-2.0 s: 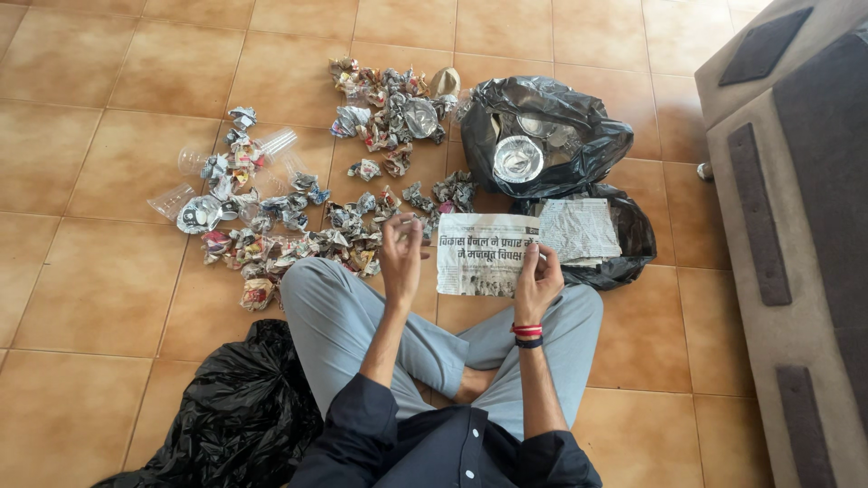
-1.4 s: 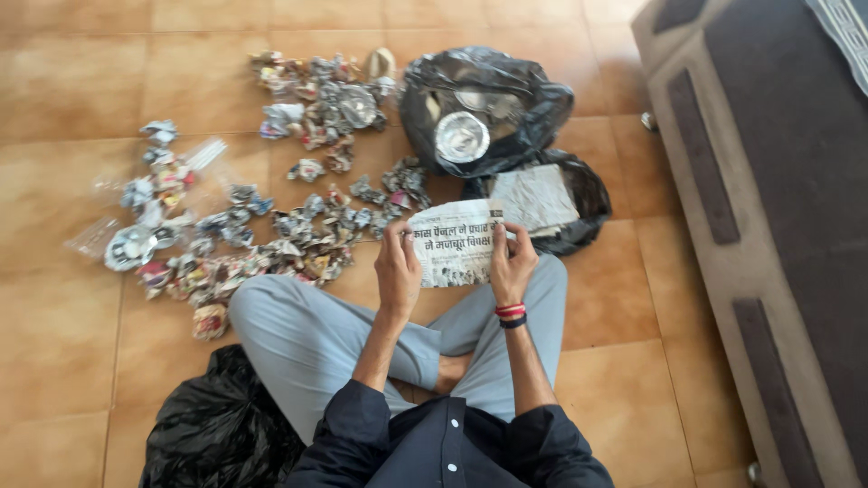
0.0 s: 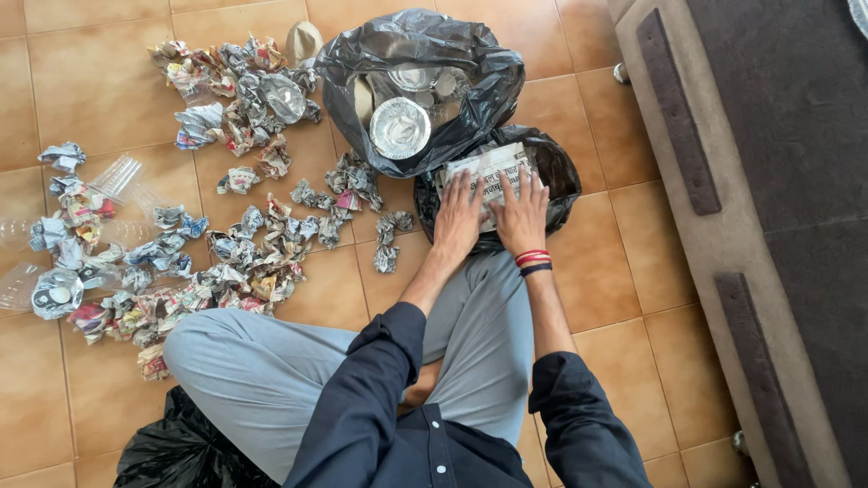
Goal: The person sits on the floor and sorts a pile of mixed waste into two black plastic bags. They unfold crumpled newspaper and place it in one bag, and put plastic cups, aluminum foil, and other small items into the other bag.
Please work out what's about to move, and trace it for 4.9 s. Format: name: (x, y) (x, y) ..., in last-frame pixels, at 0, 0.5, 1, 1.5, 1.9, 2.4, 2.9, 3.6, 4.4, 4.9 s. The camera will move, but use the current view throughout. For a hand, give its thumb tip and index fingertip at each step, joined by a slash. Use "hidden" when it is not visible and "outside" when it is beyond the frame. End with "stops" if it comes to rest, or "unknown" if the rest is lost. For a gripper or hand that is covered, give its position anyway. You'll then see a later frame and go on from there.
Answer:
foil-lined paper bowl: (283, 98) (283, 98) (283, 98) (283, 98) (283, 98) (278, 108) (310, 223) (337, 248) (340, 252) (356, 270)
left hand: (486, 213)/(479, 177) (473, 216)/(466, 181) (427, 214)/(424, 200) (295, 186)/(295, 181) (273, 126)/(281, 119) (276, 142)/(280, 128) (285, 245)/(276, 230) (301, 286)/(301, 277) (295, 291)/(296, 266) (301, 300)/(317, 293)
right hand: (493, 203)/(504, 172) (480, 213)/(489, 176) (452, 210)/(459, 187) (327, 199)/(328, 185) (295, 184)/(295, 173) (299, 196)/(298, 185) (318, 234)/(320, 214) (347, 268)/(347, 244) (362, 273)/(349, 238) (359, 282)/(349, 256)

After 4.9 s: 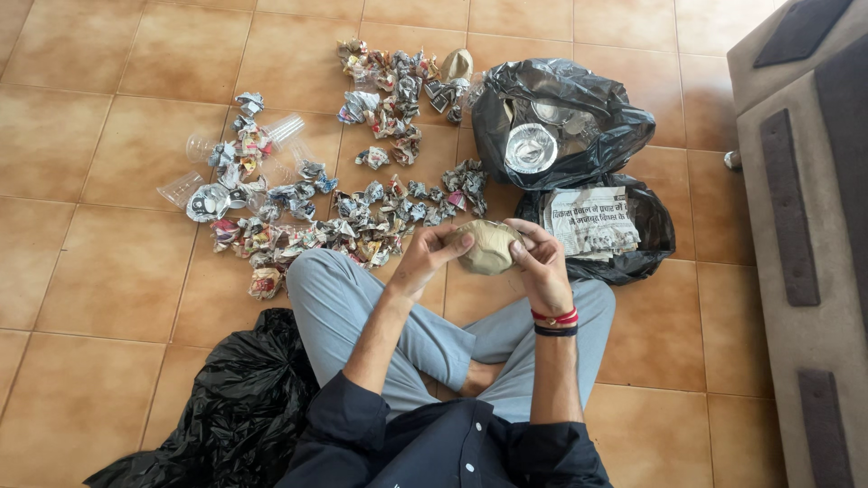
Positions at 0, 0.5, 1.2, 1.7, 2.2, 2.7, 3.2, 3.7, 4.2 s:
foil-lined paper bowl: (488, 247) (485, 240) (474, 241) (472, 231) (483, 255) (477, 271) (484, 272) (480, 279) (482, 280)
left hand: (467, 240)/(473, 243) (458, 227)/(469, 228) (437, 217)/(454, 217) (453, 238)/(454, 209) (464, 239)/(469, 227) (467, 247)/(472, 240) (475, 249)/(480, 236) (475, 252)/(474, 237) (485, 257)/(473, 247)
right hand: (512, 243)/(506, 221) (522, 241)/(512, 217) (492, 252)/(507, 217) (492, 274)/(511, 225) (503, 243)/(508, 234) (494, 247)/(495, 236) (497, 249)/(501, 243) (488, 259)/(496, 237) (496, 257)/(504, 239)

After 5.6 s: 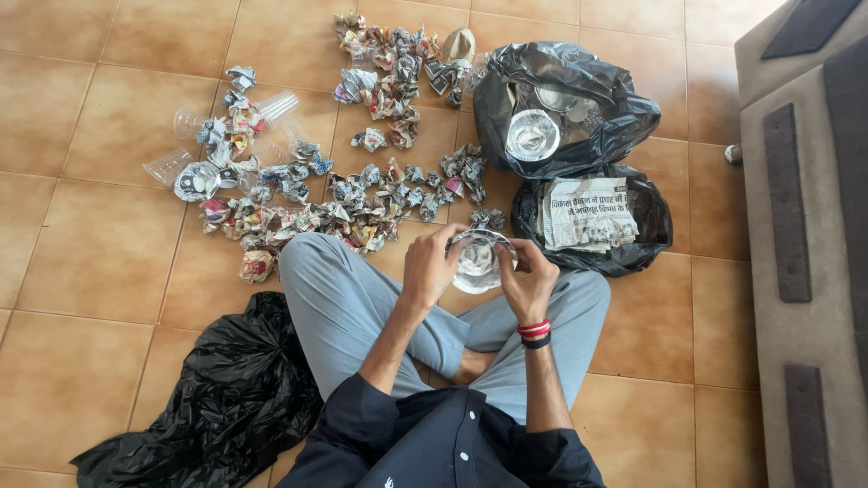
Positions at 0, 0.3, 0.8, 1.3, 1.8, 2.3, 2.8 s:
foil-lined paper bowl: (479, 260) (486, 247) (496, 238) (512, 211) (541, 165) (543, 118) (543, 118)
left hand: (470, 240)/(465, 228) (473, 228)/(466, 223) (479, 243)/(470, 209) (495, 210)/(488, 183) (522, 201)/(502, 166) (507, 201)/(495, 172) (514, 170)/(495, 154)
right hand: (500, 244)/(506, 240) (512, 238)/(516, 240) (517, 238)/(528, 231) (525, 231)/(542, 214) (562, 184)/(571, 173) (553, 162)/(560, 146) (559, 158)/(575, 147)

